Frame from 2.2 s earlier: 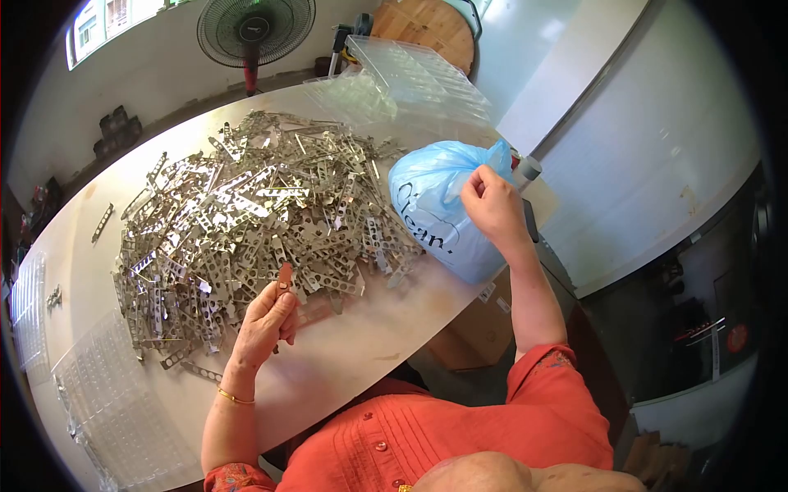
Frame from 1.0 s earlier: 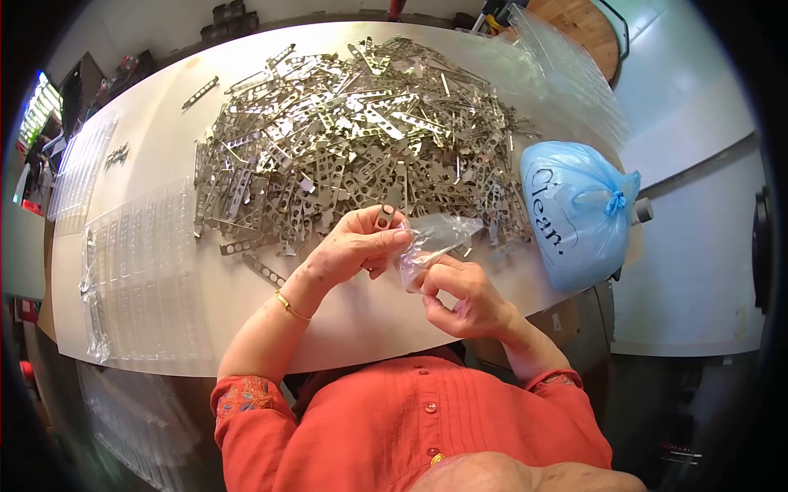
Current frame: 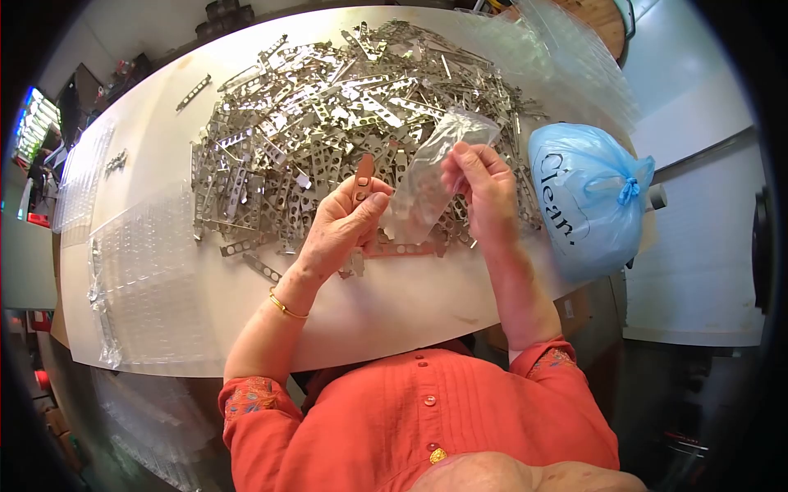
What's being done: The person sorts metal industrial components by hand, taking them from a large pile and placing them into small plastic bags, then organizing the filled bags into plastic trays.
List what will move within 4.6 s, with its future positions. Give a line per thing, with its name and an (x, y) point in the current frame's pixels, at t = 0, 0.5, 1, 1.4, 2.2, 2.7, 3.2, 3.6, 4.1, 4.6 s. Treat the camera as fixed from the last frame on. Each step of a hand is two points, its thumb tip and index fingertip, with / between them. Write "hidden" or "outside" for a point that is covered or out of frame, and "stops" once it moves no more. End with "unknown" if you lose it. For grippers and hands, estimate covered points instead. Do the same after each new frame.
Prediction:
small clear plastic bag: (437, 175) (424, 145) (424, 158) (410, 168) (413, 165) (414, 166) (422, 170) (436, 160) (432, 165) (416, 188)
perforated metal strip: (361, 197) (357, 187) (351, 188) (327, 210) (329, 205) (328, 203) (337, 209) (331, 207) (358, 225) (369, 235)
left hand: (386, 196)/(391, 193) (390, 192)/(381, 190) (369, 183)/(370, 193) (348, 186)/(357, 197) (346, 190)/(358, 180) (344, 193)/(357, 179) (353, 199)/(364, 181) (339, 198)/(360, 183) (356, 211)/(377, 201) (366, 241)/(387, 204)
right hand: (464, 147)/(457, 159) (452, 125)/(446, 137) (442, 150)/(434, 156) unknown

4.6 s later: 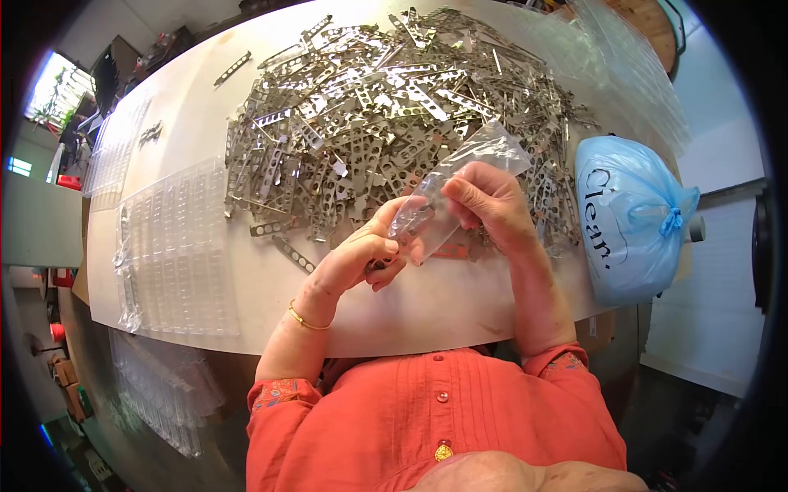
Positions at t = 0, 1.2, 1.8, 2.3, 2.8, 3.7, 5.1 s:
small clear plastic bag: (456, 191) (431, 202) (429, 224) (420, 213) (424, 221) (437, 209) (425, 190)
perforated metal strip: (401, 234) (411, 221) (420, 219) (416, 208) (421, 214) (439, 193) (434, 179)
left hand: (398, 241)/(424, 202) (398, 223)/(402, 230) (416, 222)/(431, 216) (405, 222)/(410, 231) (414, 227)/(415, 236) (402, 230)/(410, 221) (369, 201)/(374, 198)
right hand: (457, 182)/(457, 194) (431, 234)/(417, 185) (409, 260)/(398, 195) (427, 234)/(420, 180) (421, 227)/(413, 216) (470, 170)/(464, 182) (470, 167)/(472, 178)

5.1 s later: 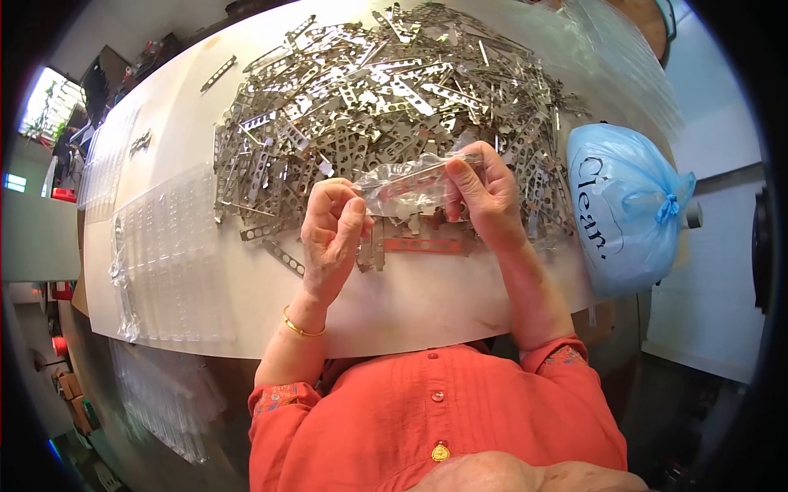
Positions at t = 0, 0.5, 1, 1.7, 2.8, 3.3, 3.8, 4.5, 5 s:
small clear plastic bag: (410, 187) (401, 186) (409, 194) (421, 198) (404, 215) (386, 222) (391, 216) (411, 211) (411, 245)
perforated metal strip: (419, 175) (413, 172) (417, 185) (437, 187) (402, 200) (380, 204) (386, 200) (405, 201) (404, 233)
left hand: (354, 200)/(360, 197) (355, 205)/(355, 205) (354, 200)/(366, 204) (357, 209)/(348, 201) (399, 230)/(406, 220) (394, 227)/(397, 204) (382, 214)/(388, 207) (383, 218)/(393, 215) (403, 236)/(392, 222)
right hand: (455, 161)/(459, 172) (458, 163)/(459, 170) (446, 173)/(450, 179) (448, 175)/(451, 176) (418, 206)/(416, 195) (443, 174)/(443, 174) (445, 168)/(443, 168) (431, 189)/(431, 186) (405, 223)/(405, 214)

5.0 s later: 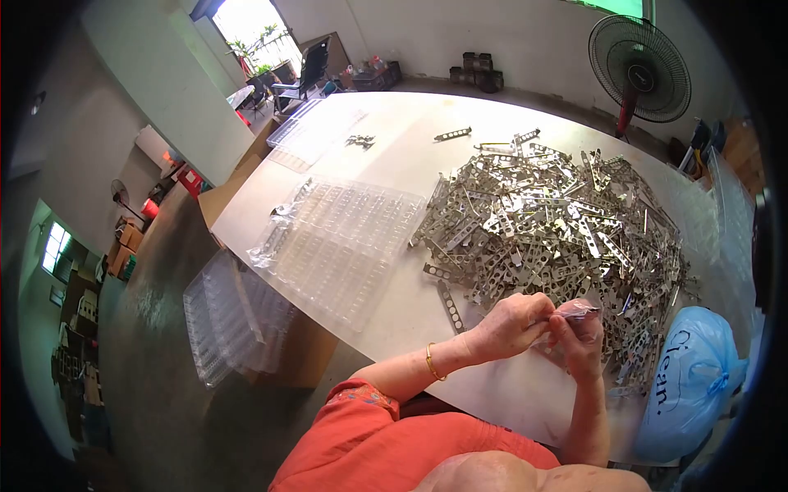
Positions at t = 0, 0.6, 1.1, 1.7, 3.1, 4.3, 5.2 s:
small clear plastic bag: (571, 323) (433, 234) (259, 186) (306, 187) (308, 196) stops
perforated metal strip: (571, 315) (433, 231) (259, 185) (308, 183) (309, 194) stops
perforated metal strip: (451, 307) (451, 307) (451, 307) (451, 307) (451, 307) (527, 289) (537, 316)
left hand: (552, 327)/(551, 314) (420, 254)/(424, 246) (261, 200)/(260, 202) (301, 194)/(301, 195) (433, 253)/(423, 255) (523, 273)/(528, 282) (535, 300)/(539, 307)
right hand: (556, 319)/(559, 314) (501, 353)/(506, 353) (445, 393)/(454, 392) (440, 382)/(452, 384) (444, 396)/(462, 396) (539, 337)/(534, 352) (531, 328)/(536, 334)

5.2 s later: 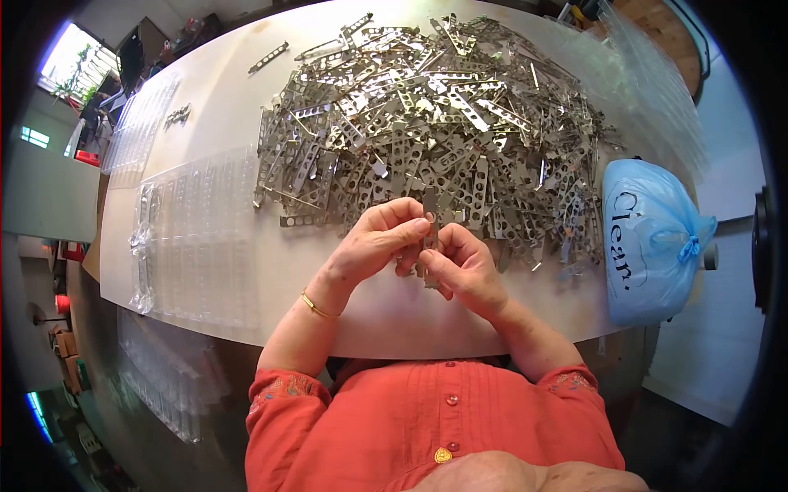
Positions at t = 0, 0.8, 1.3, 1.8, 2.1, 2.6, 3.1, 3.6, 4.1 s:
perforated metal strip: (431, 236) (425, 243) (428, 253) (467, 232) (467, 234) (464, 214) (454, 222) (489, 200) (472, 220)
perforated metal strip: hidden hidden hidden hidden hidden hidden hidden (452, 169) (449, 203)
left hand: (421, 217)/(429, 223) (418, 219)/(420, 230) (421, 237)/(423, 242) (378, 191)/(381, 201) (384, 200)/(378, 202) (391, 191)/(384, 192) (409, 152)/(388, 155) (443, 175)/(451, 170) (443, 219)/(458, 204)
right hand: (430, 255)/(440, 257) (436, 257)/(437, 260) (431, 266)/(436, 261) (458, 241)/(463, 238) (463, 240)/(468, 240) (457, 233)/(466, 229) (452, 245)/(462, 241) (487, 218)/(484, 211) (464, 225)/(471, 225)

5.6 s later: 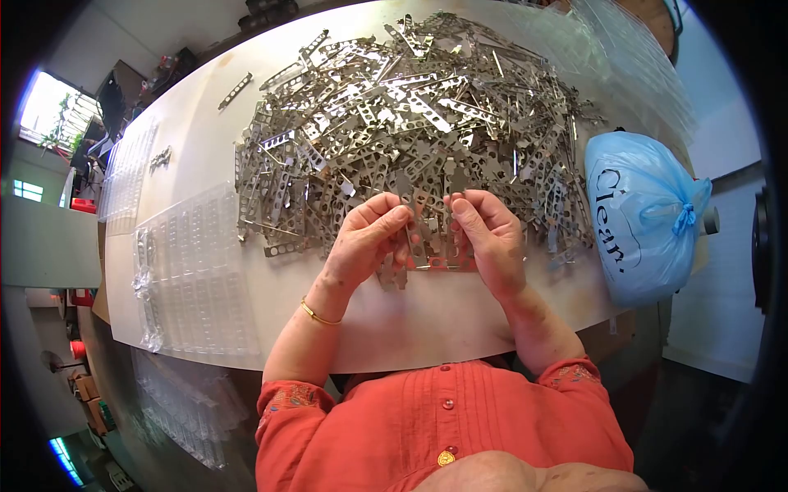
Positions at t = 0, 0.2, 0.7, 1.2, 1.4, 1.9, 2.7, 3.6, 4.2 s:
perforated metal strip: (457, 219) (444, 226) (441, 235) (440, 236) (440, 236) (441, 235) (435, 231) stops
perforated metal strip: (410, 219) (416, 224) (426, 235) (425, 235) (425, 236) (425, 234) (421, 231) (420, 224) hidden
left hand: (398, 205)/(406, 212) (403, 210)/(413, 217) (415, 218)/(420, 228) (417, 221)/(421, 231) (418, 219)/(422, 230) (413, 219)/(419, 229) (420, 224)/(428, 230) (416, 221)/(418, 203) unknown
right hand: (463, 205)/(450, 203) (454, 210)/(443, 211) (447, 218)/(441, 221) (445, 219)/(440, 225) (445, 219)/(440, 224) (446, 219)/(439, 222) (445, 218)/(448, 225) (445, 223)/(451, 217) (440, 226)/(446, 221)

